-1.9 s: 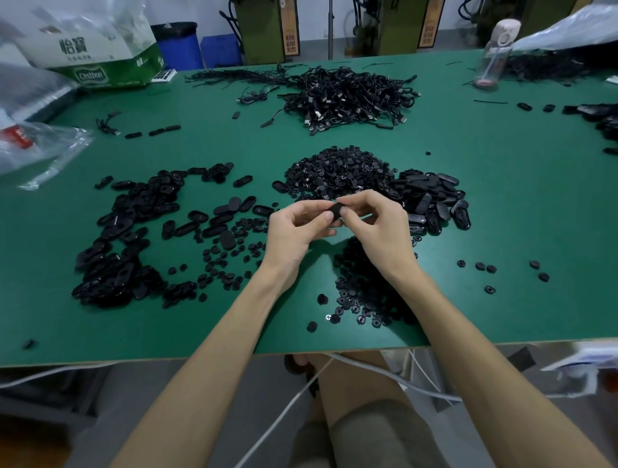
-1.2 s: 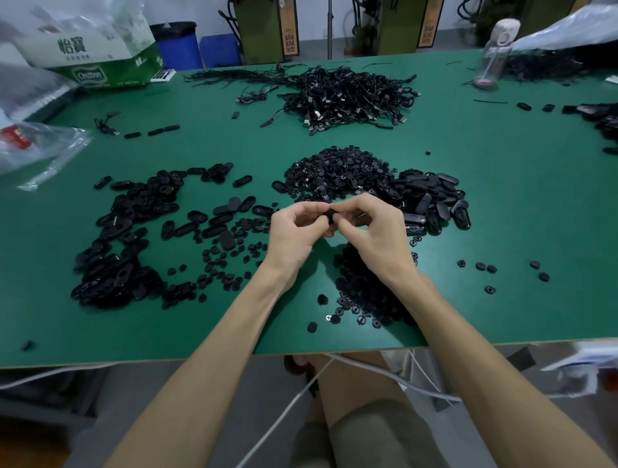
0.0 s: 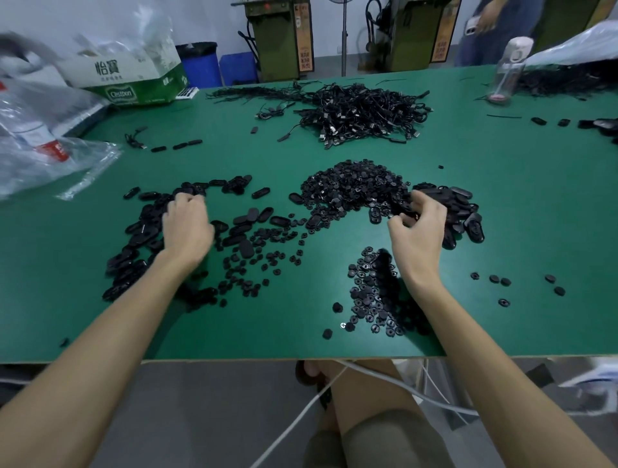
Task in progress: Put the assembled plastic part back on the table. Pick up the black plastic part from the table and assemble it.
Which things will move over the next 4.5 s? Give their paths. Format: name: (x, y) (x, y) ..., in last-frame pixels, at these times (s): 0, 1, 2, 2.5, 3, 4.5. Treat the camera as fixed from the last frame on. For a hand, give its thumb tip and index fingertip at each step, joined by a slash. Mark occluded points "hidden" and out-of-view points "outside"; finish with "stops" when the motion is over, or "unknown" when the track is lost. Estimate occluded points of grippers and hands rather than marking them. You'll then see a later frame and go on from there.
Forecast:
black oval plastic shell: hidden (328, 211) (352, 223) (354, 223) (353, 222) (349, 223)
left hand: (192, 226)/(198, 202) (326, 214)/(325, 216) (348, 235)/(355, 219) (355, 234)/(351, 219) (361, 238)/(360, 212) (343, 230)/(352, 222)
right hand: (398, 214)/(413, 190) (336, 245)/(334, 229) (366, 221)/(366, 218) (362, 221)/(361, 217) (363, 219)/(361, 214) (358, 221)/(356, 214)

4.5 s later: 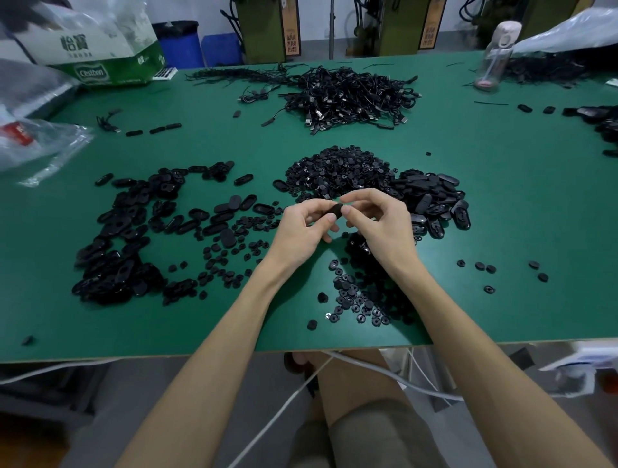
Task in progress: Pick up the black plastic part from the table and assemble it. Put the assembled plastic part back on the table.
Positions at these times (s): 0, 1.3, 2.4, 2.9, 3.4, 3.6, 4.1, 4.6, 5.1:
black oval plastic shell: hidden hidden hidden (225, 199) (331, 202) (327, 207) stops
left hand: (330, 218)/(338, 209) (328, 221)/(336, 207) (149, 217)/(155, 214) (220, 195)/(227, 187) (325, 204)/(330, 196) (322, 215)/(331, 198) stops
right hand: (344, 208)/(343, 201) (347, 221)/(336, 213) (375, 204)/(378, 183) (330, 230)/(333, 223) (350, 209)/(349, 208) (355, 206)/(352, 206) (356, 215)/(350, 203) (346, 213)/(342, 205) (350, 215)/(347, 211)

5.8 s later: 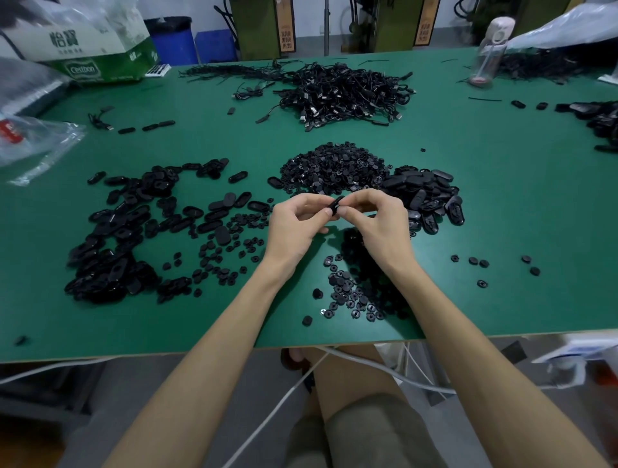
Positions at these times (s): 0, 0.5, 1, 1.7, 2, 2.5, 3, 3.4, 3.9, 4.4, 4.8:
black oval plastic shell: (335, 205) (334, 207) (334, 208) (336, 207) (335, 205) (328, 210) (327, 212) (328, 208) (323, 204) (310, 197) hidden
left hand: (328, 212)/(331, 203) (332, 217)/(335, 204) (331, 217)/(333, 204) (331, 215)/(331, 208) (330, 213)/(330, 205) (323, 217)/(330, 207) (323, 217)/(328, 207) (323, 212)/(323, 203) (319, 212)/(320, 202) (308, 202)/(313, 187) (157, 221)/(164, 216)
right hand: (340, 209)/(341, 206) (340, 213)/(342, 210) (344, 212)/(340, 207) (338, 213)/(345, 208) (342, 210)/(344, 207) (338, 217)/(333, 208) (341, 213)/(330, 210) (340, 210)/(328, 205) (342, 211)/(325, 205) (345, 205)/(337, 187) (338, 210)/(350, 173)

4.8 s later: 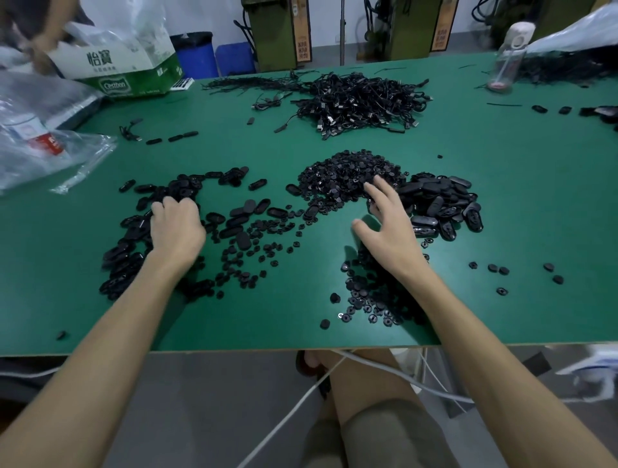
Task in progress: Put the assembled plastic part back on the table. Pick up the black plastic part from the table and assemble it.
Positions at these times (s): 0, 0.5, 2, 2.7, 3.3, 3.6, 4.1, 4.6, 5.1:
black oval plastic shell: hidden (210, 200) (339, 212) (319, 206) (330, 205) (331, 207) (336, 210) (338, 212) (347, 223)
left hand: (183, 227)/(189, 222) (205, 202)/(202, 200) (338, 213)/(341, 207) (316, 211)/(318, 204) (325, 212)/(328, 202) (326, 221)/(331, 203) (331, 221)/(334, 205) (335, 222)/(339, 206) (363, 229)/(356, 228)
right hand: (355, 217)/(367, 181) (321, 241)/(329, 208) (363, 220)/(366, 221) (332, 261)/(334, 238) (342, 240)/(341, 236) (348, 234)/(345, 229) (353, 222)/(357, 218) (359, 216)/(360, 216) (362, 212)/(364, 210)

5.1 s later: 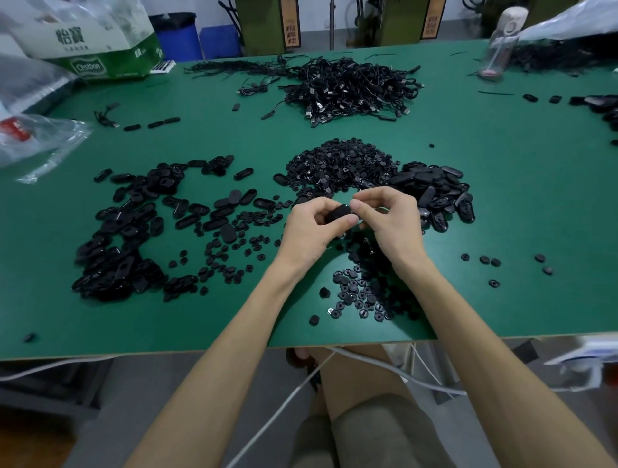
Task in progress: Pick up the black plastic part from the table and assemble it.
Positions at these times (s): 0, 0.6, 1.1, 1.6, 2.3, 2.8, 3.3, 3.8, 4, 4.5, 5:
black oval plastic shell: (338, 213) (326, 208) (327, 193) (333, 196) (338, 197) (340, 199) (342, 203) (343, 203) (343, 201) (333, 199) (337, 201)
left hand: (355, 220)/(347, 218) (341, 209)/(339, 212) (329, 195)/(332, 192) (328, 195)/(335, 198) (335, 201)/(336, 197) (338, 205)/(339, 200) (339, 210)/(340, 206) (341, 209)/(340, 205) (342, 207)/(341, 204) stops
right hand: (353, 202)/(355, 200) (347, 207)/(344, 205) (345, 203)/(344, 195) (345, 206)/(345, 200) (351, 201)/(348, 198) (354, 202)/(351, 201) (357, 205)/(353, 202) (357, 203)/(354, 195) (357, 205)/(354, 191) (357, 200)/(350, 185) (352, 199)/(346, 194)

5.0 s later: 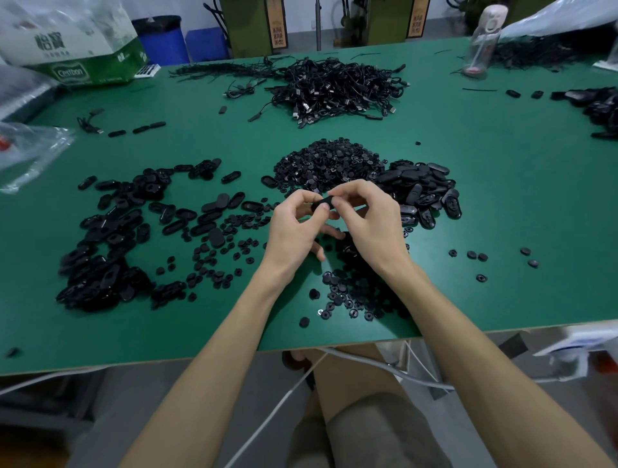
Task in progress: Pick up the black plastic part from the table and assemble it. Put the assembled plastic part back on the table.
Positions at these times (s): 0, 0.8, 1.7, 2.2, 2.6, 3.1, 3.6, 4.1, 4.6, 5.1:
black oval plastic shell: hidden hidden hidden hidden (204, 175) (314, 194) (320, 206) (317, 207) (318, 203) (323, 211)
left hand: (325, 206)/(325, 208) (322, 206)/(325, 204) (274, 201)/(291, 186) (134, 227)/(151, 228) (206, 181)/(201, 178) (311, 207)/(312, 187) (324, 222)/(317, 194) (323, 213)/(311, 199) (318, 209)/(308, 206) (319, 204)/(314, 209)
right hand: (339, 199)/(333, 195) (337, 204)/(330, 194) (369, 194)/(376, 166) (354, 200)/(350, 184) (307, 236)/(314, 219) (321, 218)/(330, 219) (340, 208)/(331, 203) (337, 201)/(333, 206) (335, 207)/(329, 206) (335, 208)/(331, 207)

